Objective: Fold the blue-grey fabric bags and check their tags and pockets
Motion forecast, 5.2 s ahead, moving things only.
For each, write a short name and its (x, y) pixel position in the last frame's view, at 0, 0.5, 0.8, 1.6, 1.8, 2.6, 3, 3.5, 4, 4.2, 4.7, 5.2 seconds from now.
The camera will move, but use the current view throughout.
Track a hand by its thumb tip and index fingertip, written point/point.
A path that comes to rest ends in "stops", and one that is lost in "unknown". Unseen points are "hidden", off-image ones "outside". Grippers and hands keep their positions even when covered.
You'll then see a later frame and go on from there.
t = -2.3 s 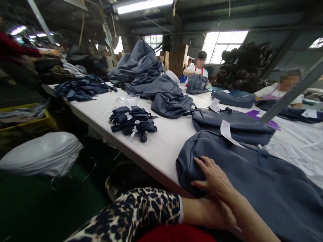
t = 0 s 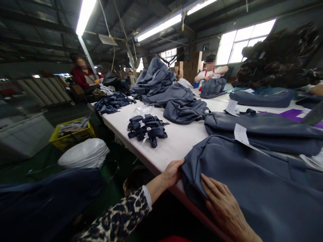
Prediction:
blue-grey fabric bag with tags: (255, 188) (257, 190) (254, 188) (253, 185) (251, 187) (252, 191) (254, 192) (250, 190) (252, 189) (251, 190) (243, 184) (235, 169)
left hand: (188, 159)/(190, 163) (191, 161)/(192, 164) (185, 172)/(186, 166) (187, 165)/(188, 162) (179, 163)/(180, 160) (187, 168)/(184, 169) (188, 166)/(186, 167) (177, 162)/(176, 164) (183, 167)/(181, 167) (180, 168)/(178, 167) (182, 167)/(178, 170) (179, 150)/(178, 156)
right hand: (209, 196)/(200, 181) (198, 189)/(194, 171) (196, 184)/(194, 172) (192, 184)/(194, 166) (192, 186)/(190, 168) (193, 188)/(188, 169) (193, 189)/(188, 169) (194, 190)/(186, 175) (193, 190)/(186, 175) (191, 190)/(183, 176) (186, 165)/(182, 159) (186, 141)/(191, 146)

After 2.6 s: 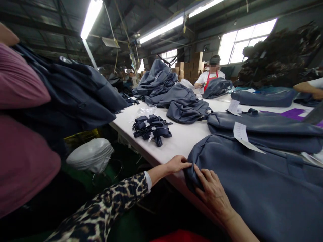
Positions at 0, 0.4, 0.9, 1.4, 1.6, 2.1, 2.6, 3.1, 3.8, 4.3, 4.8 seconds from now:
blue-grey fabric bag with tags: (255, 185) (257, 186) (254, 184) (255, 183) (254, 184) (246, 179) (239, 165) (230, 160) (239, 167) (241, 168) (241, 169)
left hand: (193, 166)/(190, 166) (193, 163)/(192, 164) (183, 160)/(182, 162) (188, 164)/(187, 165) (186, 165)/(184, 165) (188, 164)/(184, 167) (184, 149)/(184, 154) (189, 160)/(186, 152) (183, 158)/(183, 153) (186, 155)/(182, 153) (185, 155)/(179, 152)
right hand: (199, 184)/(194, 166) (199, 185)/(194, 166) (200, 185)/(192, 171) (199, 185)/(192, 171) (198, 186)/(190, 173) (192, 162)/(188, 157) (190, 140)/(196, 145) (190, 141)/(193, 139) (190, 166)/(186, 160) (192, 170)/(186, 163) (188, 173)/(183, 166)

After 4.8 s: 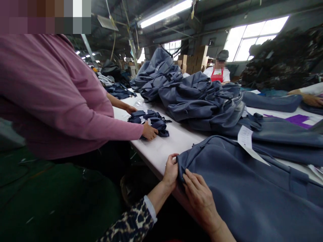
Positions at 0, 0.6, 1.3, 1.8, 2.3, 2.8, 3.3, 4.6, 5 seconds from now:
blue-grey fabric bag with tags: (252, 187) (256, 194) (258, 200) (265, 208) (288, 224) (293, 229) (277, 223) (241, 198) (249, 203)
left hand: (185, 161)/(178, 155) (180, 160)/(175, 158) (219, 200)/(227, 188) (243, 235)/(255, 235) (258, 223)/(260, 226) (262, 228)/(273, 232) (236, 241)/outside outside outside
right hand: (188, 185)/(182, 176) (188, 193)/(179, 178) outside/(207, 221) outside/(288, 228) outside outside outside outside outside

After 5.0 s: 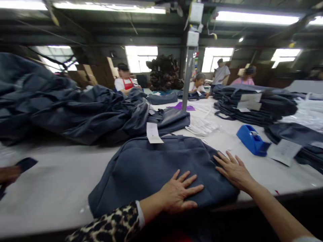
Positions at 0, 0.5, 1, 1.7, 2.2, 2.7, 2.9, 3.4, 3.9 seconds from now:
blue-grey fabric bag with tags: (161, 171) (174, 173) (166, 164) (161, 158) (157, 156) (159, 153) stops
left hand: (198, 207)/(204, 186) (172, 219)/(179, 187) (185, 175)/(181, 176) (150, 135)/(136, 122) (130, 127)/(128, 125) (126, 124)/(139, 131) (121, 126)/(130, 126) (136, 135)/(146, 140) (154, 143)/(156, 138)
right hand: (215, 165)/(212, 155) (208, 183)/(200, 173) (177, 132)/(178, 132) (180, 136)/(182, 133) (184, 144)/(183, 151) unknown

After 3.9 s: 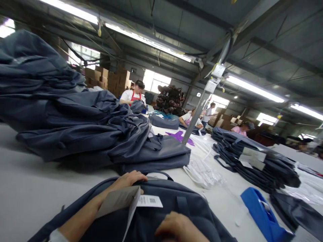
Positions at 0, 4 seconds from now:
blue-grey fabric bag with tags: (146, 215) (225, 200)
left hand: (142, 191)/(147, 182) (156, 137)/(139, 126)
right hand: (165, 230)/(161, 224) (310, 185)/(277, 164)

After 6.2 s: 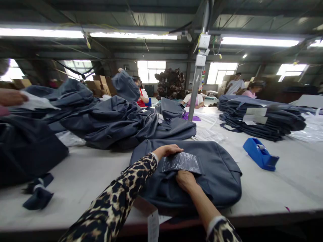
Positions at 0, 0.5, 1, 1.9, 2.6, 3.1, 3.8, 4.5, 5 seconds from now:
blue-grey fabric bag with tags: (186, 171) (182, 175) (178, 172) (175, 168) (173, 167) (180, 168) (182, 169) (182, 168) (191, 175)
left hand: (186, 152)/(180, 155) (185, 156)/(184, 157) (172, 169)/(184, 156) (176, 167)/(183, 157) (174, 166)/(183, 159) (181, 174)/(183, 161) (166, 183)/(171, 175) (169, 173)/(172, 170) (173, 149)/(163, 156)

